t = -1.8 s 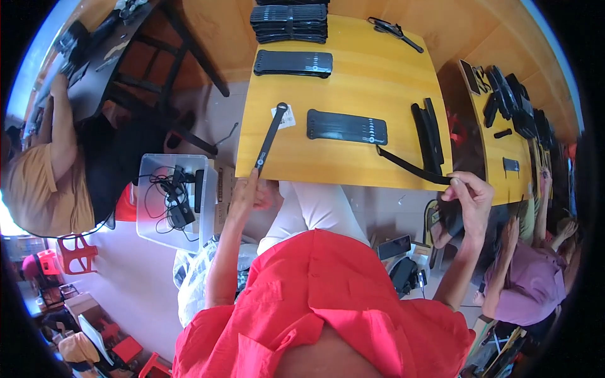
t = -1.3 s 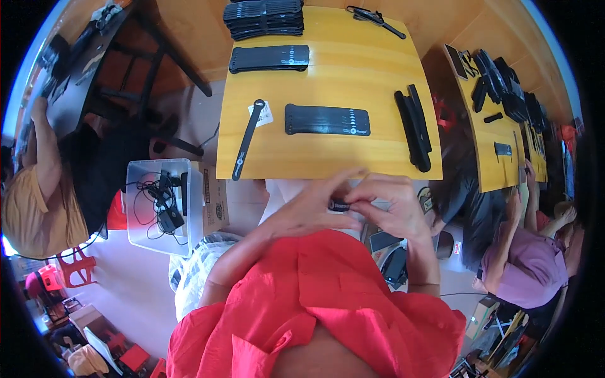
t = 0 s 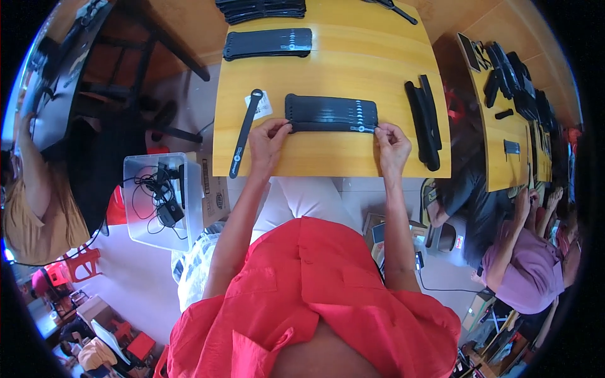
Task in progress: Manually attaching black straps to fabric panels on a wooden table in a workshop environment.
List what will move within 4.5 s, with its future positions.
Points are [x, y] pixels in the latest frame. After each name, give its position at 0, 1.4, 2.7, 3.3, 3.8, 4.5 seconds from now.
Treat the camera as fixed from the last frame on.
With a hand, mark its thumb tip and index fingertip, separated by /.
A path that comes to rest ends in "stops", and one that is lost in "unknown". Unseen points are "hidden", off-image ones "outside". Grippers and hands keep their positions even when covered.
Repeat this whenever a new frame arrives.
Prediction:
left hand: [289, 126]/[286, 123] [286, 122]/[283, 122] [286, 121]/[282, 123] [284, 122]/[279, 123] [243, 135]/[233, 123] [240, 141]/[233, 139]
right hand: [376, 129]/[378, 127] [376, 130]/[379, 128] [376, 129]/[379, 127] [376, 126]/[377, 127] [386, 141]/[384, 137] [326, 158]/[323, 155]

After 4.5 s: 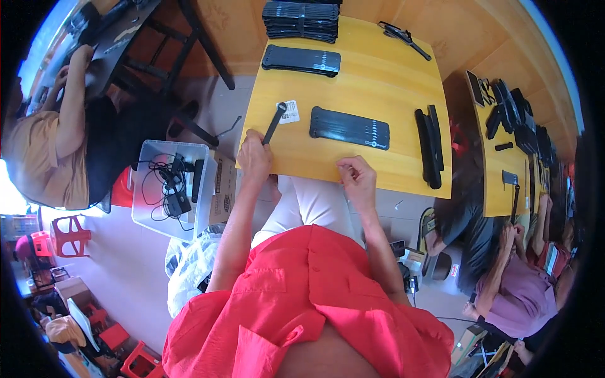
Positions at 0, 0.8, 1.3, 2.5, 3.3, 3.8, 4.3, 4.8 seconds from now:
black strap with logo: [268, 138] [338, 166] [355, 165] [350, 146] stops
left hand: [265, 143]/[259, 139] [313, 161]/[323, 152] [318, 149]/[327, 147] [311, 138]/[310, 136] stops
right hand: [342, 167]/[340, 164] [367, 186]/[364, 189] [386, 175]/[381, 169] [389, 153]/[389, 152] stops

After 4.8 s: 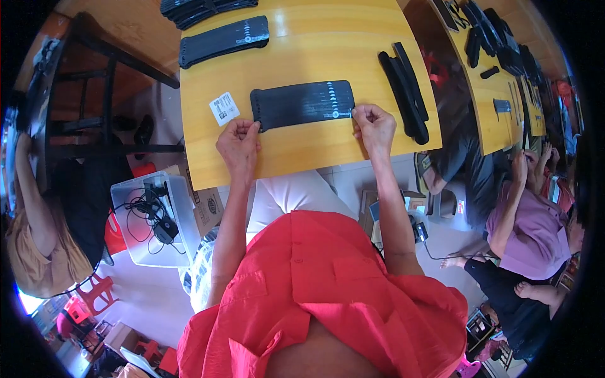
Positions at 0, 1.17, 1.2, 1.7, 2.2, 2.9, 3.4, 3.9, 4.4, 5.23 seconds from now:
panel of joined black straps: [302, 104] [302, 104] [302, 104] [302, 104] [302, 104] [304, 101] [344, 102] [328, 100] [314, 152] [282, 159]
left hand: [257, 123]/[254, 126] [301, 119]/[276, 85] unknown
right hand: [355, 110]/[355, 112] [284, 118]/[289, 89] [283, 118]/[289, 89] [347, 100]/[356, 81] [379, 99]/[369, 95] [368, 97]/[357, 96] [375, 97]/[363, 95] [381, 98]/[369, 94] [374, 114]/[355, 125] [357, 115]/[339, 131]

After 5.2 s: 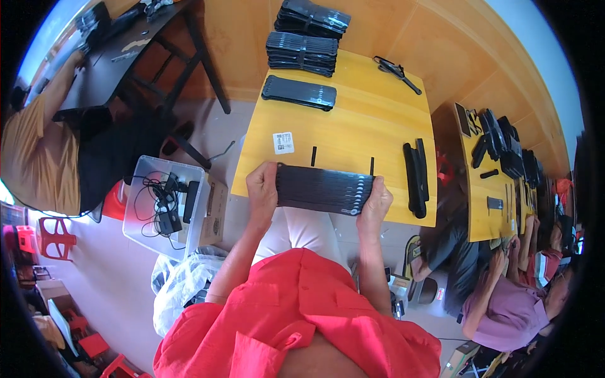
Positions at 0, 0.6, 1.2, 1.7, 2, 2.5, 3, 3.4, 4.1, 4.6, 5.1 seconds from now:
panel of joined black straps: [323, 190] [324, 160] [334, 191] [325, 158] [307, 120] [304, 85] [302, 87] [301, 91] [307, 90] stops
bunch of black straps: [417, 177] [417, 177] [417, 177] [417, 177] [417, 177] [417, 177] [417, 177] [417, 177] [417, 172] [415, 173] [396, 186]
left hand: [272, 161]/[277, 174] [305, 193]/[303, 157] [290, 162]/[320, 169] [291, 146]/[298, 148] [275, 105]/[273, 105] [280, 78]/[270, 69] [286, 77]/[276, 61] [301, 94]/[297, 78] [296, 82]/[290, 62] [349, 177]/[350, 162] [394, 185]/[396, 187]
right hand: [381, 178]/[364, 187] [302, 210]/[304, 188] [382, 161]/[373, 166] [377, 150]/[369, 158] [351, 122]/[346, 130] [339, 89]/[343, 92] [336, 85]/[342, 82] [310, 94]/[318, 84] [404, 155]/[412, 150] [407, 188]/[429, 175] [413, 204]/[392, 191]

